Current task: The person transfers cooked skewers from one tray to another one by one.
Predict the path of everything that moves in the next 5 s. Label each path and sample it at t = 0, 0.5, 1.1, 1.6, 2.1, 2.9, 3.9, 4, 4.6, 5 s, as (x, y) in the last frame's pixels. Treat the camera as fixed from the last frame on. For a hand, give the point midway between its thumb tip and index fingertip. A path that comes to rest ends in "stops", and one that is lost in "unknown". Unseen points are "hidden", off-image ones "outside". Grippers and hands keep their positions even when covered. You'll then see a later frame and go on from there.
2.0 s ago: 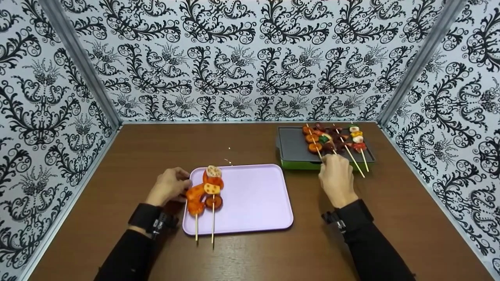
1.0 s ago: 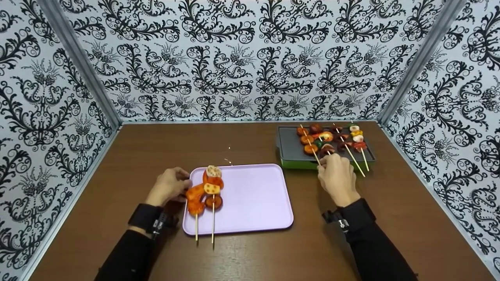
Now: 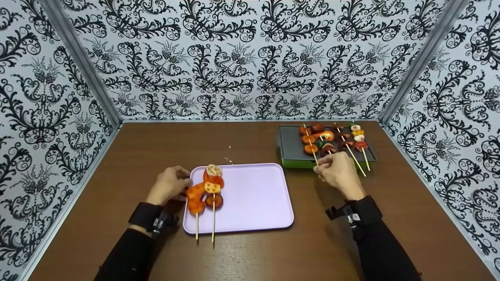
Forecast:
skewer of three round orange-brown pieces: (309, 140) (309, 141) (308, 138) (299, 137) (289, 140) (270, 149) (248, 168) (245, 170) (230, 182) (230, 185)
right hand: (318, 169) (317, 169) (315, 167) (308, 169) (298, 174) (281, 185) (259, 205) (257, 208) (241, 219) (238, 222)

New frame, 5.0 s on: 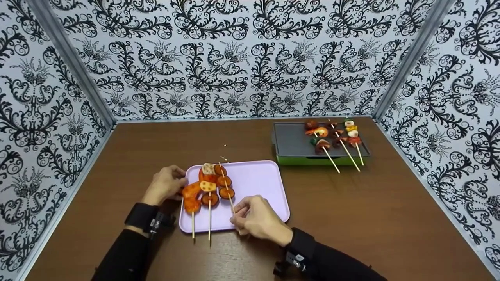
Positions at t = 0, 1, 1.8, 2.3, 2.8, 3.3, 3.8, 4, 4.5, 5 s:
right hand: (234, 220) (231, 223) (230, 223) (233, 223) (239, 211) (249, 195) (260, 183) (265, 177) (281, 167) (303, 156)

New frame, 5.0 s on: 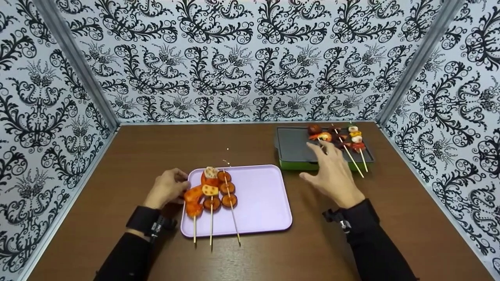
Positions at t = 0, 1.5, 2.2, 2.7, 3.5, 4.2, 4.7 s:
shrimp, green pepper and mushroom skewer: (320, 138) (320, 138) (320, 141) (320, 143) (318, 139) (315, 133) (307, 132)
right hand: (306, 162) (335, 159) (336, 164) (338, 166) (337, 164) (331, 160) (324, 160)

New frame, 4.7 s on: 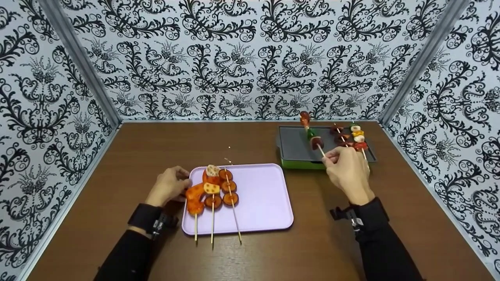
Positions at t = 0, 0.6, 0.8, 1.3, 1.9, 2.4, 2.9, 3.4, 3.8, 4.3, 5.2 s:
shrimp, green pepper and mushroom skewer: (310, 131) (292, 138) (286, 141) (271, 151) (256, 167) (248, 181) (245, 185) (244, 186) (245, 186) (240, 187) (240, 186)
right hand: (326, 160) (310, 167) (304, 171) (291, 180) (278, 194) (272, 205) (262, 213) (258, 216) (252, 220) (248, 222) (249, 215)

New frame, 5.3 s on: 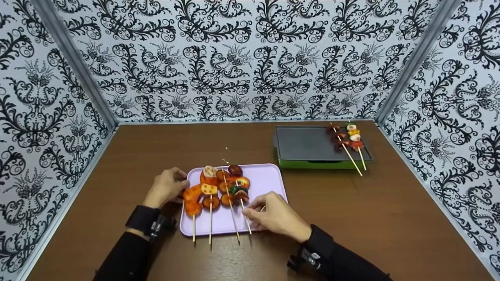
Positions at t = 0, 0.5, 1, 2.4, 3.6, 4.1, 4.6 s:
right hand: (247, 215) (250, 211) (260, 201) (281, 178) (307, 162) (317, 157) (329, 153)

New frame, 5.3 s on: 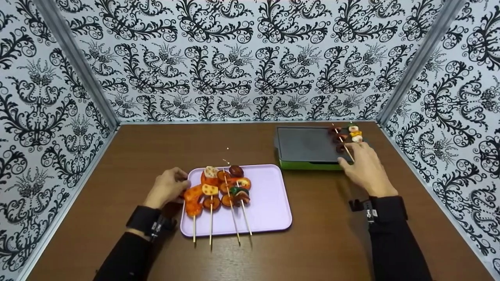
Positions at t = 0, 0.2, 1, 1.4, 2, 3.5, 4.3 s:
dark red meat skewer: (340, 138) (340, 138) (340, 138) (341, 139) (339, 140) (336, 142) (325, 139)
right hand: (344, 153) (347, 155) (354, 160) (353, 161) (353, 164) (345, 172) (334, 172)

